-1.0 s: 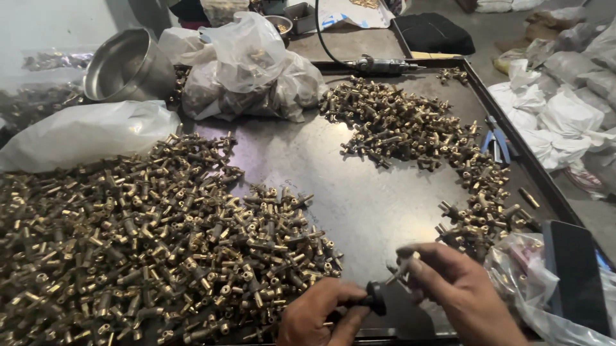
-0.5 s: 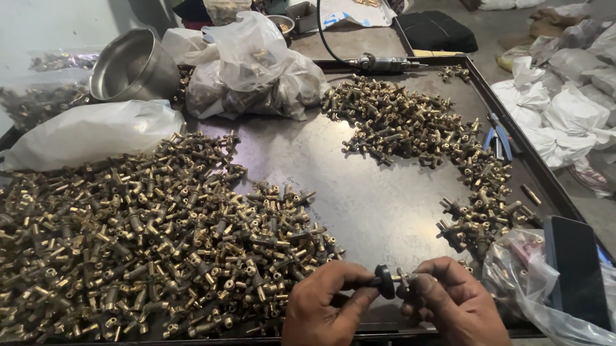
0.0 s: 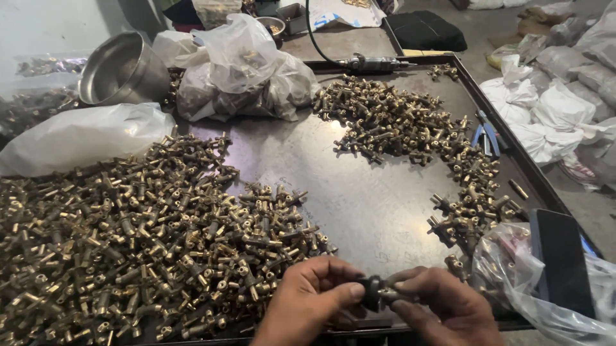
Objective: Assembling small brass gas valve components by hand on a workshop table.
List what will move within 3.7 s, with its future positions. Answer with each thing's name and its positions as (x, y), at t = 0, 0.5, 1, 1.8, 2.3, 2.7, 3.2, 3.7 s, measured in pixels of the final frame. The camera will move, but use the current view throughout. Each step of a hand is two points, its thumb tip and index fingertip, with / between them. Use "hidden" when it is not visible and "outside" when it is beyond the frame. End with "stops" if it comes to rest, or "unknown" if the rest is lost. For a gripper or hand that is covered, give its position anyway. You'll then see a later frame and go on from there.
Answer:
black knob-shaped hand tool: (371, 292) (386, 295) (368, 289) (345, 289) (348, 294) (370, 295) (380, 306) (385, 322)
brass gas valve body: (391, 292) (402, 299) (392, 288) (446, 283) stops
brass gas valve body: hidden hidden hidden (442, 223) (403, 253) (399, 312) (399, 322) (399, 330)
left hand: (358, 291)/(361, 279) (363, 305)/(368, 294) (354, 300)/(352, 287) (339, 297)/(332, 286) (342, 298)/(336, 289) (359, 302)/(354, 291) (366, 314)/(361, 299) (367, 326)/(365, 307)
right hand: (403, 302)/(404, 291) (414, 295)/(403, 291) (396, 291)/(390, 279) (440, 233)/(450, 217) (406, 265)/(411, 252) (414, 323)/(409, 304) (419, 321)/(402, 318) (409, 329)/(400, 322)

